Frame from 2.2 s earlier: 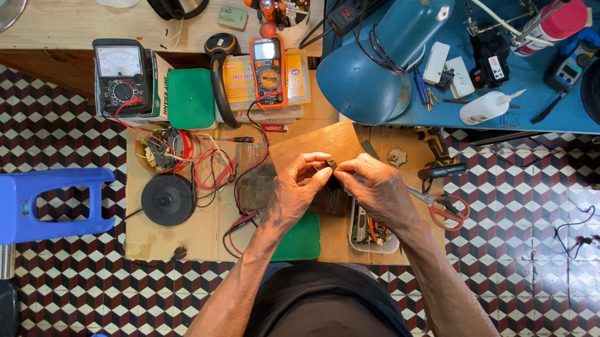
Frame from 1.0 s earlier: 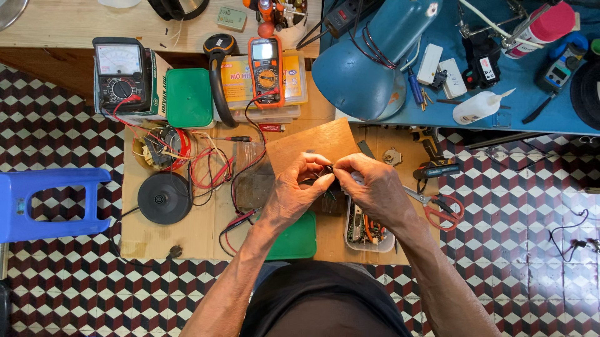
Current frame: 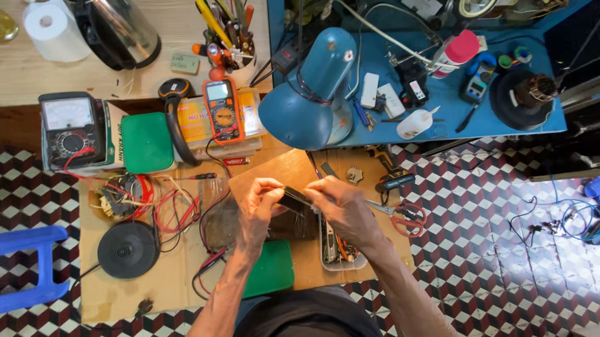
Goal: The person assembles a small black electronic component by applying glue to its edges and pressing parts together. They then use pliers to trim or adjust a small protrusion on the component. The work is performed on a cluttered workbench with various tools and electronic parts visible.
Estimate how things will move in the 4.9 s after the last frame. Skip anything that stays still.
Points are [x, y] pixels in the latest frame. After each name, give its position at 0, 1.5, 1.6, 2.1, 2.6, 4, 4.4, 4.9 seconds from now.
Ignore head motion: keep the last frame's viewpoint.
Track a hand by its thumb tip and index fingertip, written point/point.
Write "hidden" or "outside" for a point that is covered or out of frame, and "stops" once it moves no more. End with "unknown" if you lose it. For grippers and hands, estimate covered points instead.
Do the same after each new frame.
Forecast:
small black plastic component: [295, 199] [273, 183] [279, 186] [276, 196] [274, 198] [268, 195] [265, 193] [263, 191]
white glue bottle: [415, 124] [386, 139] [351, 166] [314, 192] [311, 194] [324, 175] [329, 171] [329, 169]
left hand: [277, 189]/[281, 185] [257, 173]/[262, 174] [263, 174]/[266, 176] [267, 181]/[267, 183] [265, 183]/[265, 184] [258, 175]/[260, 182] [256, 172]/[259, 179] [256, 170]/[258, 179]
right hand: [314, 193]/[312, 190] [376, 160]/[390, 144] [349, 198]/[352, 173] [315, 224]/[313, 193] [310, 224]/[311, 196] [303, 218]/[306, 187] stops

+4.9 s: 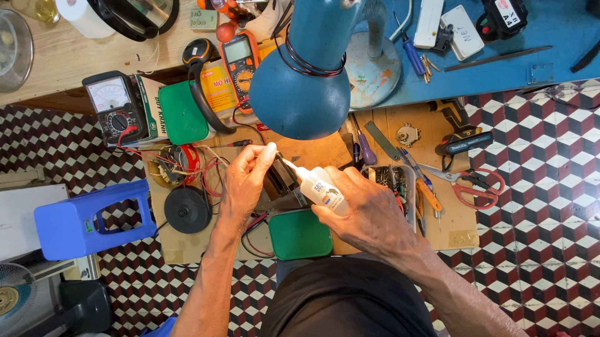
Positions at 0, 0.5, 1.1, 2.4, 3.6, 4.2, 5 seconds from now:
white glue bottle: [322, 190] [325, 189] [327, 189] [332, 191] [332, 195] [334, 206] [337, 213]
left hand: [270, 149]/[277, 156] [270, 147]/[277, 156] [272, 146]/[279, 157] [279, 145]/[283, 154] [281, 143]/[286, 154] [279, 141]/[283, 152] [276, 138]/[282, 147]
right hand: [317, 211]/[327, 176] [319, 210]/[330, 177] [320, 211]/[330, 171] [324, 210]/[335, 185] [328, 213]/[339, 189] [327, 225]/[337, 185] [331, 230]/[339, 192]

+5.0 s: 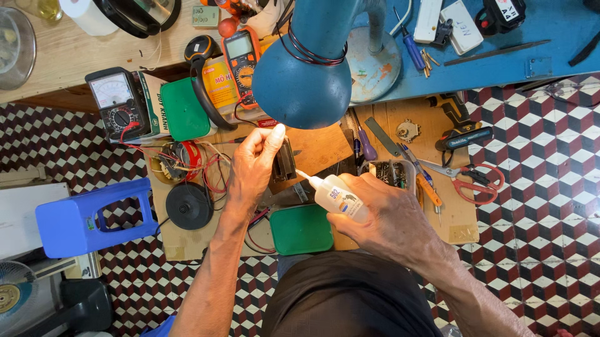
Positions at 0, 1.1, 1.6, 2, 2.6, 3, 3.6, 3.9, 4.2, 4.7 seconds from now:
small black plastic component: [283, 160] [267, 150] [265, 154] [275, 161] [280, 159] [304, 168] [305, 173] [314, 176] [321, 175] [313, 184]
white glue bottle: [339, 198] [399, 183] [482, 158] [578, 87] [520, 51] stops
left hand: [279, 130]/[284, 140] [243, 125]/[265, 133] [236, 130]/[262, 138] [248, 137]/[274, 143] [244, 144]/[269, 143] [294, 161]/[287, 152] [326, 188]/[276, 155] [332, 197]/[290, 161] [307, 201]/[280, 167] [310, 210]/[290, 174]
right hand: [334, 220]/[341, 183] [382, 203]/[396, 161] [440, 160]/[476, 124] [515, 90]/[565, 71] [500, 84]/[576, 58] [304, 187]/[314, 152] [323, 187]/[322, 161] [325, 190]/[327, 165] [326, 187]/[328, 166] [326, 191]/[322, 171]

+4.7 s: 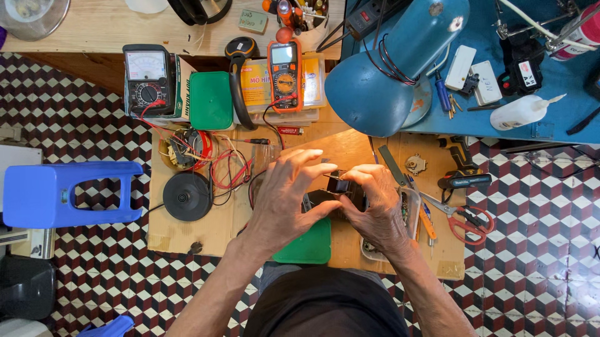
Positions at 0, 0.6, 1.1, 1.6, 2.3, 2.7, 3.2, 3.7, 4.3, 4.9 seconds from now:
small black plastic component: [338, 184] [338, 190] [337, 192] [337, 194] [333, 190] [335, 189] [328, 187] [323, 179] [335, 178] [333, 191]
left hand: [334, 207]/[327, 169] [326, 200]/[329, 180] [324, 201]/[324, 183] [326, 206]/[325, 185] [320, 199]/[323, 180] [322, 199]/[321, 179] [327, 201]/[313, 175] [327, 193]/[312, 172] [326, 209]/[303, 165] [317, 204]/[320, 181]
right hand: [342, 196]/[347, 175] [340, 199]/[343, 179] [340, 202]/[346, 177] [339, 206]/[345, 184] [337, 203]/[343, 183] [338, 201]/[344, 181] [332, 201]/[343, 179] [327, 194]/[339, 174] [337, 194]/[350, 170] [338, 200]/[344, 177]

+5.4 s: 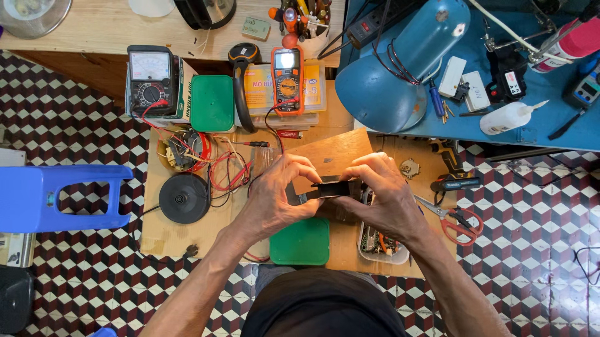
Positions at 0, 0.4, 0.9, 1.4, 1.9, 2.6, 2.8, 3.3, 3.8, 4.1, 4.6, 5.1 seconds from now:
small black plastic component: [332, 189] [336, 191] [336, 185] [351, 174] [354, 172] [349, 179] [347, 181] [343, 180] [333, 180] [328, 181] [326, 192] [327, 192]
left hand: [317, 202]/[314, 181] [323, 204]/[324, 181] [324, 201]/[325, 182] [334, 188]/[339, 174] [340, 174]/[342, 164] [341, 172]/[343, 161] [339, 173]/[341, 163] [334, 176]/[335, 165] [327, 176]/[327, 165] [321, 177]/[322, 170] [321, 184]/[320, 185] [321, 184]/[320, 181]
right hand: [337, 201]/[347, 175] [337, 203]/[346, 180] [338, 199]/[348, 177] [345, 184]/[349, 166] [349, 186]/[360, 155] [352, 192]/[359, 167] [350, 194]/[355, 170] [341, 199]/[349, 170] [329, 196]/[335, 172] [328, 196]/[331, 171] [323, 203]/[326, 183] [324, 205]/[326, 183]

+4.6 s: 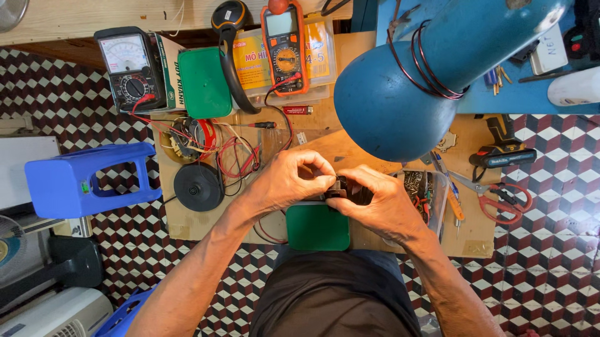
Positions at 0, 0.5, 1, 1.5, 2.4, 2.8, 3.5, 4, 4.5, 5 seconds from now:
small black plastic component: [337, 189] [338, 191] [337, 197] [335, 196] [348, 206] [368, 198] [399, 180] [396, 181] [383, 188] [350, 201]
left hand: [330, 180]/[329, 179] [328, 185]/[327, 180] [325, 193]/[323, 186] [322, 185]/[322, 182] [333, 195]/[332, 190] [322, 166]/[327, 148] [376, 209]/[367, 187] [367, 200]/[360, 195] [358, 196]/[353, 194] [336, 202]/[339, 199]
right hand: [333, 204]/[337, 177] [334, 207]/[336, 178] [335, 210]/[337, 183] [331, 209]/[340, 182] [354, 200]/[356, 196] [377, 191]/[372, 184] [408, 182]/[396, 174] [399, 185]/[395, 172] [394, 187]/[389, 180] [359, 196]/[356, 195]

